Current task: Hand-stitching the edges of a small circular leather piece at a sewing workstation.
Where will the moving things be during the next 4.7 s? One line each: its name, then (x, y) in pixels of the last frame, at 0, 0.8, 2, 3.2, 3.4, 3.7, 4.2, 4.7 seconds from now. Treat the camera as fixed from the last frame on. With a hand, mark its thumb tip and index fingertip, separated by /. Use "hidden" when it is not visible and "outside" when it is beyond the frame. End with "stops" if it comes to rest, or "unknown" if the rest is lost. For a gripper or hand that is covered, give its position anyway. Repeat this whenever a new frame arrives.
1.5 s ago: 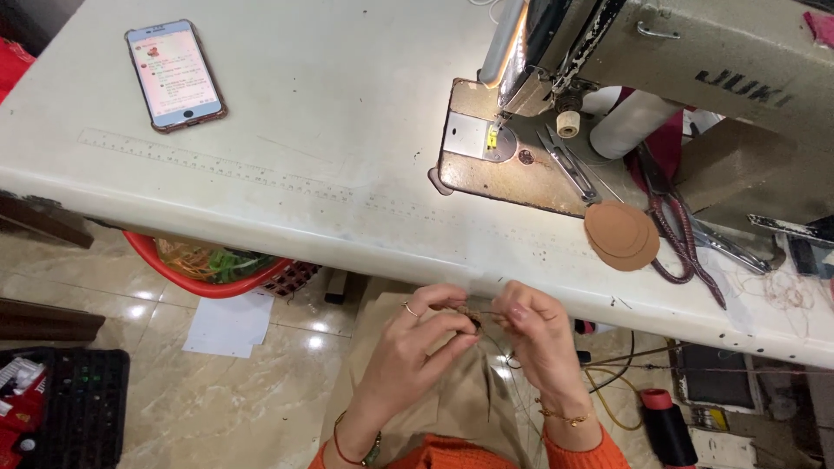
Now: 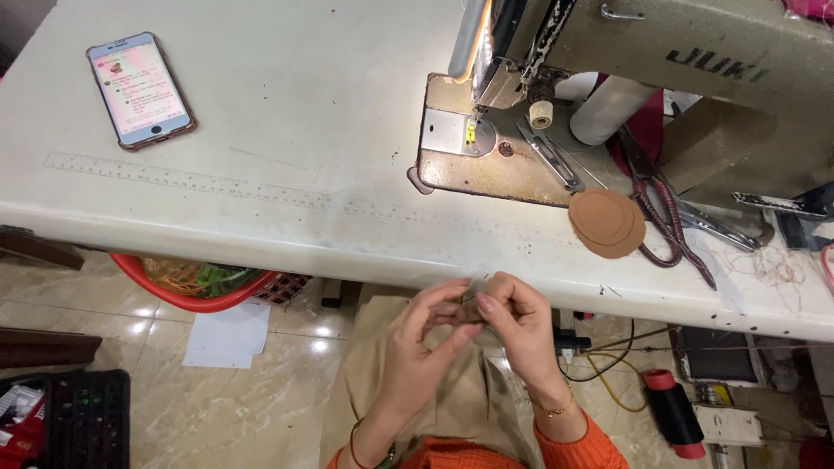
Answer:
small gathered brown leather piece: (470, 307) (473, 312) (442, 314) (443, 304) (446, 306) (448, 304) (435, 302) (444, 308)
hand-sewing needle with thread: (474, 294) (479, 302) (457, 312) hidden hidden (492, 268) hidden hidden
left hand: (476, 331)/(466, 293) (458, 321)/(475, 309) (447, 318)/(452, 301) (440, 309)/(438, 281) (440, 308)/(449, 294) (440, 310)/(443, 307) (429, 306)/(427, 306) (437, 307)/(440, 308)
right hand: (482, 297)/(503, 319) (493, 290)/(495, 315) (466, 319)/(457, 307) (476, 308)/(481, 297) (451, 314)/(459, 301) (454, 308)/(454, 303) (448, 311)/(449, 296) (451, 309)/(453, 310)

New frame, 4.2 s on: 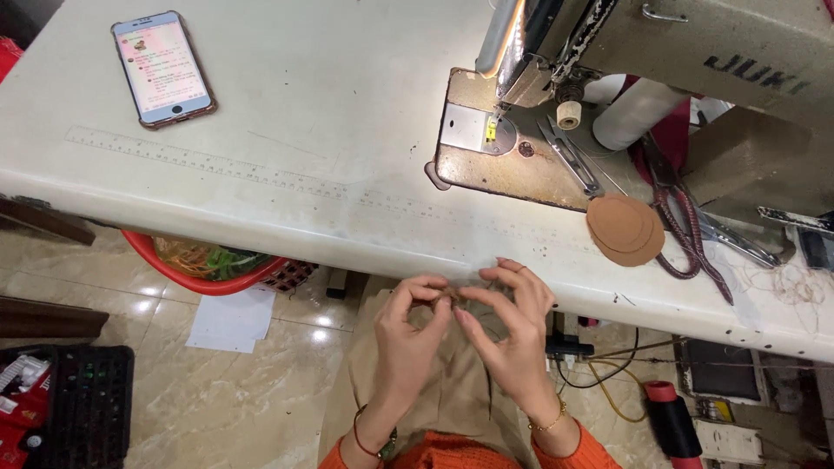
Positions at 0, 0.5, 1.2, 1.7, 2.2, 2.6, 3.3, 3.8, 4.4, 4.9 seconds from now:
small gathered brown leather piece: (450, 298) (457, 305) (459, 305) (459, 313) (458, 317) (459, 314) (452, 308) (455, 309) (458, 304) (464, 301)
left hand: (443, 302)/(441, 301) (451, 304)/(454, 304) (456, 306)/(464, 303) (452, 304)/(460, 307) (458, 308)/(465, 301) (462, 313)/(466, 307) (464, 312)/(468, 305) (470, 314)/(474, 316) (466, 310)/(477, 308) (465, 310)/(473, 284)
right hand: (463, 308)/(464, 293) (465, 306)/(467, 307) (466, 305)/(468, 297) (470, 309)/(472, 313) (475, 310)/(476, 315) (489, 303)/(485, 279) (483, 305)/(475, 305) (489, 299)/(488, 301) (497, 295)/(494, 299) (500, 297)/(502, 297)

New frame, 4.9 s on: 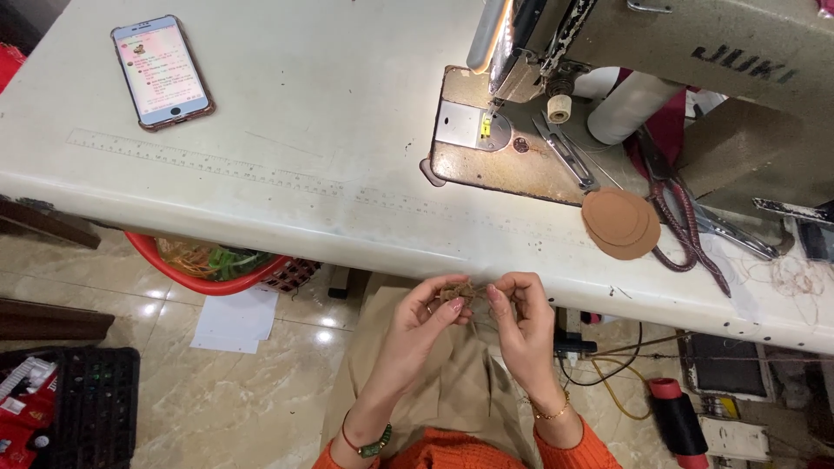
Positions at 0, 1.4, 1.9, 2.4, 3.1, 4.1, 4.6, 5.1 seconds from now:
small gathered brown leather piece: (459, 294) (438, 318) (444, 337) (452, 340) (450, 344) (470, 349) (467, 351) (477, 364)
hand-sewing needle with thread: (481, 288) (480, 294) (535, 283) hidden hidden hidden hidden hidden
left hand: (460, 303)/(468, 278) (436, 311)/(433, 309) (436, 322)/(437, 307) (441, 340)/(447, 322) (443, 338)/(448, 337) (463, 359)/(463, 352) (462, 360)/(459, 353) (465, 371)/(465, 360)
right hand: (495, 291)/(497, 290) (489, 307)/(479, 315) (554, 283)/(552, 301) (461, 324)/(455, 327) (454, 339)/(453, 329) (473, 331)/(475, 342) (464, 346)/(469, 350) (486, 342)/(490, 353)

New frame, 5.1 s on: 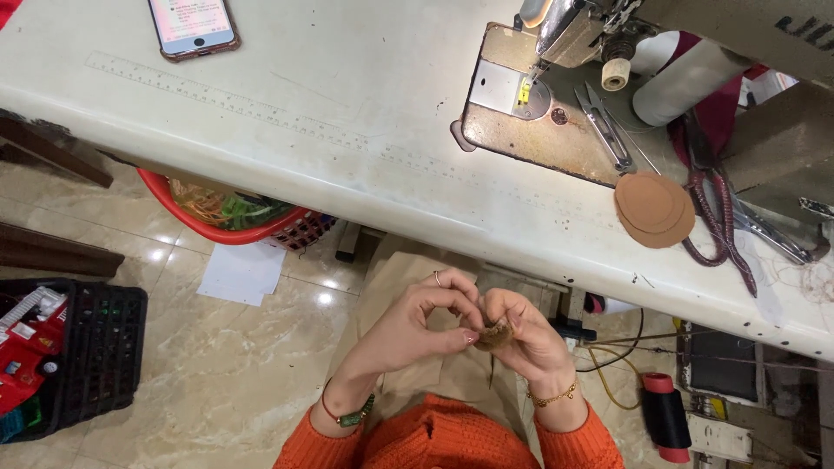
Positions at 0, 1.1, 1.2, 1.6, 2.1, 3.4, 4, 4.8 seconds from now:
small gathered brown leather piece: (493, 335) (492, 314) (494, 310) (482, 303) (478, 303) (466, 303) (466, 283) (464, 282)
left hand: (481, 339)/(482, 328) (482, 321)/(480, 317) (482, 317)/(482, 311) (494, 314)/(482, 301) (493, 317)/(484, 303) (477, 311)/(478, 305) (471, 296)/(460, 267) (470, 297)/(460, 270)
right hand: (503, 313)/(504, 326) (518, 293)/(528, 279) (518, 292)/(528, 280) (508, 286)/(519, 283) (505, 289)/(517, 286) (504, 286)/(520, 283) (494, 297)/(502, 286) (480, 288)/(479, 280)

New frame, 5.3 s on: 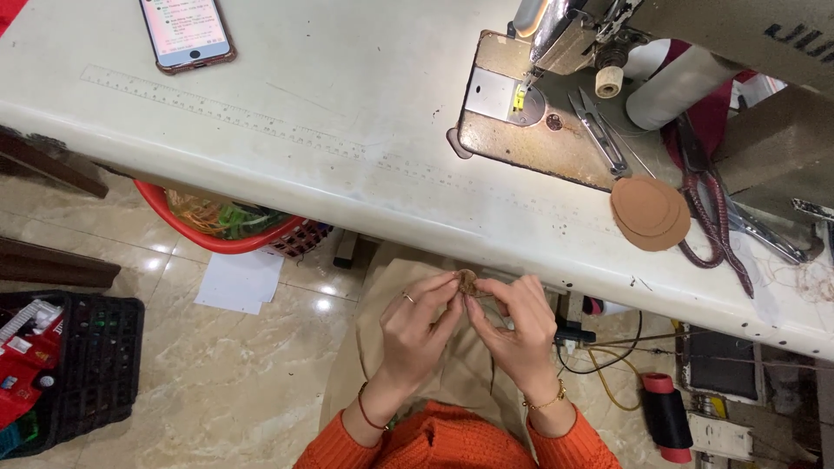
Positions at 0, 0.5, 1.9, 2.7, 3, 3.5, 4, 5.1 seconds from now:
small gathered brown leather piece: (467, 281) (465, 281) (471, 279) (468, 275) (465, 277) (475, 274) (448, 262) (461, 272)
left hand: (461, 295)/(455, 283) (458, 287)/(453, 293) (463, 289)/(460, 280) (459, 288)/(459, 280) (455, 286)/(456, 288) (468, 288)/(463, 275) (437, 276)/(438, 261) (448, 280)/(452, 276)
right hand: (469, 294)/(475, 285) (476, 288)/(476, 286) (477, 285)/(480, 280) (471, 286)/(472, 276) (474, 283)/(476, 274) (484, 280)/(484, 271) (468, 300)/(474, 263) (468, 279)/(474, 267)

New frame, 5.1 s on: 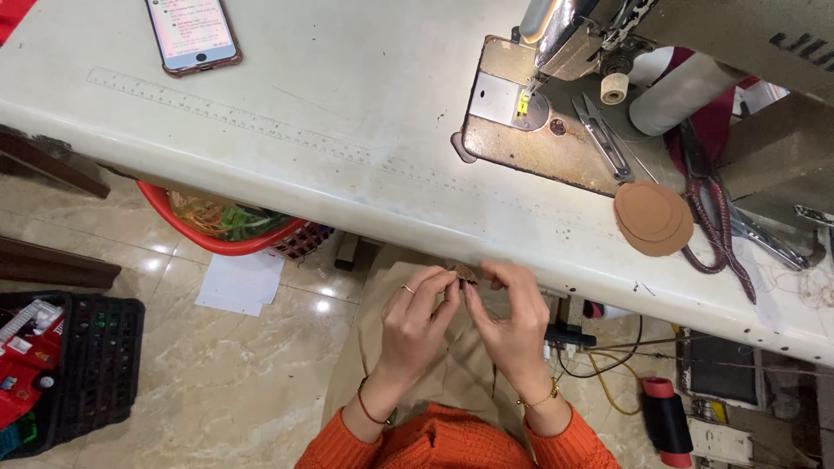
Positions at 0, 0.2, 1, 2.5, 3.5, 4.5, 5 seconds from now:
right hand: (471, 280)/(478, 269) (473, 281)/(473, 278) (479, 278)/(474, 276) (487, 277)/(477, 280) (479, 286)/(476, 288) (475, 285)/(473, 280) (482, 280)/(475, 274)

